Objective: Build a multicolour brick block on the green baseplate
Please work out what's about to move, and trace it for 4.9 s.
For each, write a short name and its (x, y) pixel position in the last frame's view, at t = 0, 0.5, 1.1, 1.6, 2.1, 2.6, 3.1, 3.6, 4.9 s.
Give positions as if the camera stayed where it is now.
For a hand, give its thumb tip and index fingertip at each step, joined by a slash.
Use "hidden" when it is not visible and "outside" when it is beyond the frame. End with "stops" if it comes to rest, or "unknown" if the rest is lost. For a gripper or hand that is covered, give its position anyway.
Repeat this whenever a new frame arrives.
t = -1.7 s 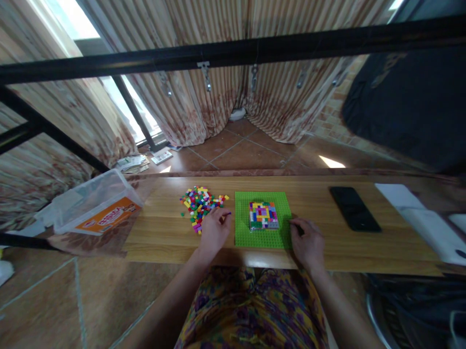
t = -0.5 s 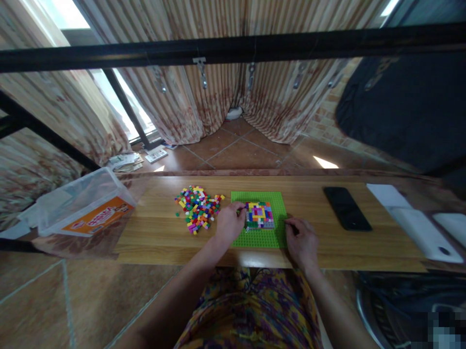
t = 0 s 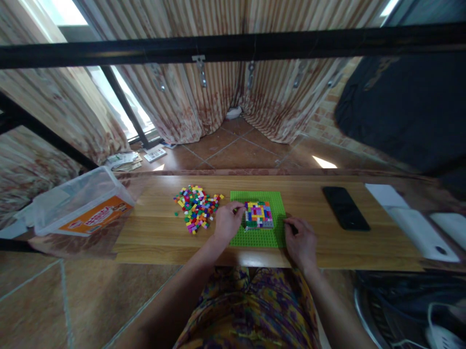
left hand: (242, 208)/(247, 208) (243, 208)/(247, 210) (245, 206)/(246, 206) (232, 205)/(235, 209) (208, 221)/(214, 218) (219, 217)/(222, 219) (246, 209)/(248, 208) (249, 209)/(248, 207) (212, 216)/(219, 215)

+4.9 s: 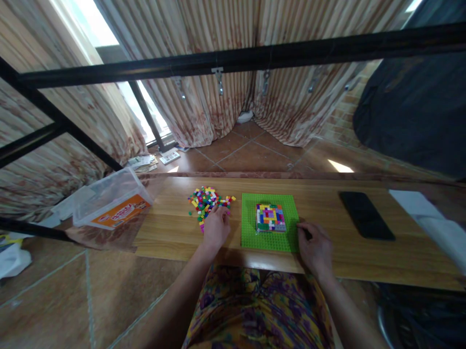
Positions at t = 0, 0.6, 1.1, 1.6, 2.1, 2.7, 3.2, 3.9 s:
small green brick: hidden hidden (242, 212) (258, 211) (259, 210) (260, 211) hidden hidden
left hand: (224, 216)/(230, 215) (227, 213)/(230, 216) (240, 216)/(246, 216) (256, 215)/(261, 214) (260, 215)/(260, 213) (260, 214)/(259, 213) (244, 219)/(244, 218) (212, 229)/(219, 227)

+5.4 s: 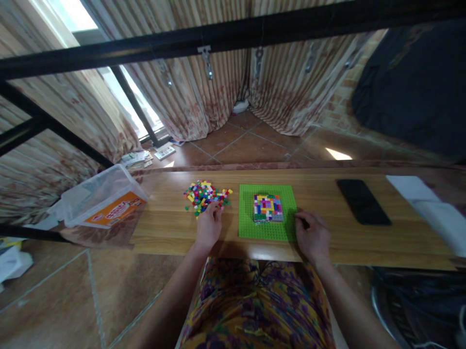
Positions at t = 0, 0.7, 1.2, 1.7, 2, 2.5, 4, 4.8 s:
left hand: (220, 209)/(222, 204) (247, 209)/(251, 206) (254, 210)/(254, 210) (253, 209)/(254, 214) (252, 206)/(254, 214) (252, 205)/(255, 213) (223, 213)/(226, 214) (254, 214)/(256, 213)

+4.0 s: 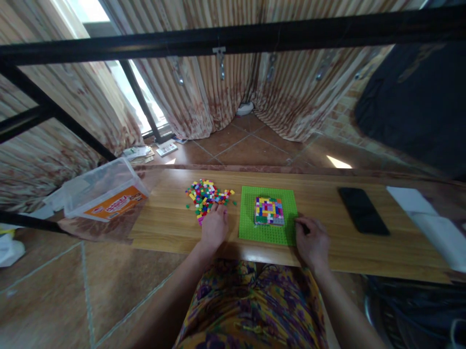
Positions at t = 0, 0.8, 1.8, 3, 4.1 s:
left hand: (224, 213)/(227, 214) (255, 215)/(257, 215) (255, 212)/(258, 215) (217, 222)/(220, 222) (200, 226)/(202, 221)

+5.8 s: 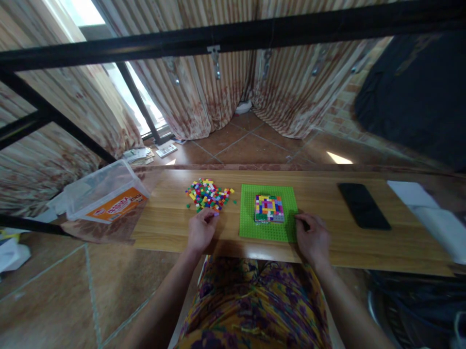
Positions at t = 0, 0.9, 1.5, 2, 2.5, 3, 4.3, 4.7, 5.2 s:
small lilac brick: (216, 215) (253, 213) (256, 215) (257, 215) (257, 215) (258, 214) (259, 213) hidden hidden
left hand: (217, 216)/(218, 217) (249, 217)/(253, 215) (255, 220)/(255, 218) (258, 220)/(254, 216) (256, 217)/(256, 216) (258, 215)/(258, 217) (263, 212)/(258, 211) (242, 214)/(238, 211) (180, 202)/(182, 196)
right hand: (299, 221)/(294, 219) (299, 220)/(294, 219) (299, 219)/(294, 218) (299, 220)/(294, 218) (299, 220)/(294, 218) (299, 220)/(294, 218) (299, 220)/(295, 219) (299, 220)/(295, 219) (239, 224)/(233, 223)

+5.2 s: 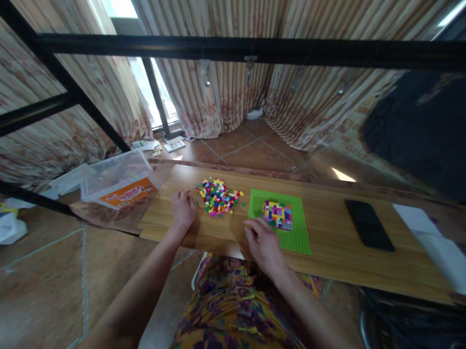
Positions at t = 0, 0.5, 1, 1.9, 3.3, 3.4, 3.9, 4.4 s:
small orange brick: hidden hidden (283, 224) (274, 219) hidden hidden hidden hidden
yellow brick: (242, 193) (242, 193) (242, 193) (242, 193) (242, 193) (242, 193) (243, 192) (289, 208)
right hand: (249, 227)/(242, 225) (230, 213)/(228, 216) (285, 226)/(278, 222) (277, 221)/(272, 217) (258, 198)/(252, 198) (250, 195)/(245, 196) (247, 192)/(241, 193) (291, 209)/(285, 208)

